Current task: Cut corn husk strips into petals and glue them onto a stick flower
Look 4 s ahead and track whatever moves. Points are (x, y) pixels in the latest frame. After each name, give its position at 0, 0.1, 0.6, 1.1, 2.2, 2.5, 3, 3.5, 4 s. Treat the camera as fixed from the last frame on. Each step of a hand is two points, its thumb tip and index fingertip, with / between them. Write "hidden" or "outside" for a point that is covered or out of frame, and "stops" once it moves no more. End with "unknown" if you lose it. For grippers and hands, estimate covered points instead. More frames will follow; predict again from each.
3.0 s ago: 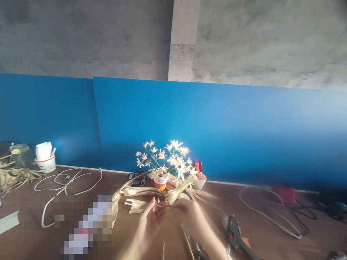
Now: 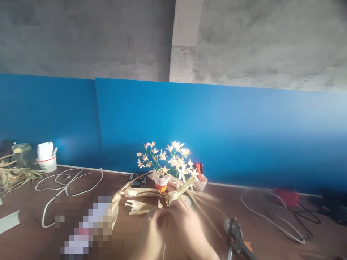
left hand: (172, 216)/(171, 219) (173, 216)/(170, 221) (170, 213)/(172, 217) (169, 212)/(170, 210) (168, 212)/(170, 214) (169, 212)/(170, 214) (168, 210)/(169, 217) (167, 211)/(169, 214) (166, 207)/(167, 210)
right hand: (173, 214)/(168, 219) (174, 214)/(170, 219) (173, 213)/(171, 217) (172, 215)/(166, 215) (176, 213)/(169, 212) (175, 213)/(167, 214) (177, 211)/(171, 212) (177, 210)/(172, 214) (171, 215)/(166, 220)

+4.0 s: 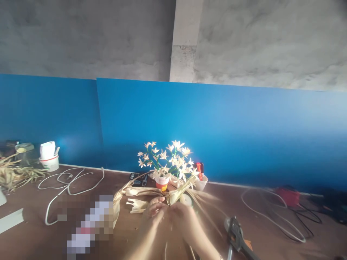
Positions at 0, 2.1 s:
small corn husk flower: (167, 205) (158, 215)
wide dried corn husk piece: (138, 207) (119, 208)
left hand: (167, 206)/(168, 209) (145, 201)/(145, 206)
right hand: (171, 214)/(167, 219) (209, 251)/(201, 249)

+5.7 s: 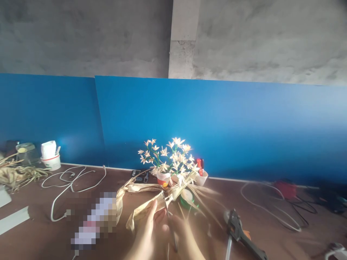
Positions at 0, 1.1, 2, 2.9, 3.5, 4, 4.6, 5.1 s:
wide dried corn husk piece: (145, 209) (142, 208) (159, 202) (148, 198) (167, 174) (169, 176) (151, 193) (155, 199)
scissors: (170, 221) (168, 222) (184, 213) (179, 210) (169, 224) (173, 219) (167, 227) (169, 222)
left hand: (159, 200)/(163, 204) (156, 197)/(159, 203) (171, 207)/(172, 210) (152, 196)/(151, 205) (175, 177)/(177, 179) (174, 179)/(174, 183) (156, 194)/(156, 199) (162, 198)/(162, 203)
right hand: (164, 227)/(159, 224) (160, 228)/(161, 232) (174, 212)/(178, 213) (175, 211)/(172, 218) (166, 224)/(162, 229) (166, 221)/(163, 226) (159, 240)/(157, 233) (160, 231)/(157, 228)

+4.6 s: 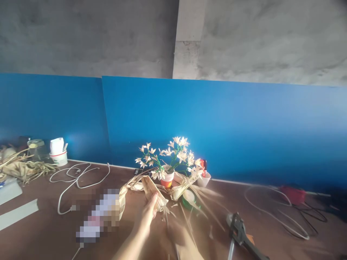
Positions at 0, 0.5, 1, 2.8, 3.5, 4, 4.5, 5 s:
wide dried corn husk piece: (153, 192) (158, 198) (156, 197) (159, 197) (153, 196) (152, 200) stops
scissors: (169, 226) (171, 221) (172, 222) (178, 225) (176, 225) stops
left hand: (159, 193)/(158, 198) (164, 197)/(164, 202) (162, 197)/(163, 202) (161, 196)/(160, 202) (157, 194)/(156, 200) (154, 190)/(155, 207) (155, 190)/(155, 208) (152, 191)/(157, 210)
right hand: (160, 238)/(159, 231) (162, 230)/(159, 227) (165, 232)/(162, 228) (170, 233)/(171, 237) (169, 236)/(171, 238) (171, 244)/(172, 246) (168, 235)/(171, 239) (166, 231)/(170, 236)

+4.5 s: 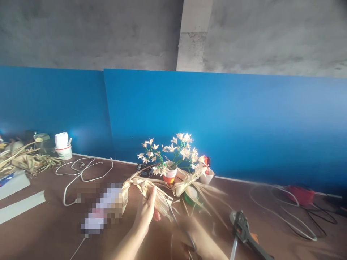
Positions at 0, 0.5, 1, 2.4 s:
right hand: (171, 230)/(173, 234) (168, 227)/(173, 231) (169, 223)/(172, 231) unknown

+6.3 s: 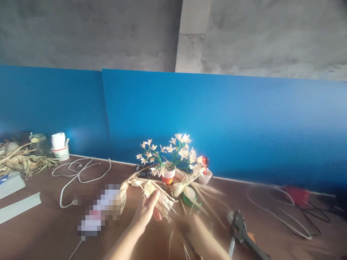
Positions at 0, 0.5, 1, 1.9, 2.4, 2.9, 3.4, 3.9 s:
scissors: (178, 222) (178, 222) (177, 222) (177, 222) (178, 221) (184, 207) (187, 207) (184, 204)
left hand: (161, 190)/(163, 202) (160, 190)/(163, 197) (163, 193)/(166, 203) (163, 194)/(169, 209) (164, 194)/(167, 207) (164, 195)/(163, 202) (173, 202)/(174, 209) (161, 192)/(161, 199)
right hand: (178, 230)/(175, 236) (175, 222)/(173, 231) (174, 223)/(172, 229) (175, 223)/(173, 229) (174, 224)/(173, 228) (177, 210)/(179, 209) (177, 209)/(180, 208) (180, 210)/(180, 208)

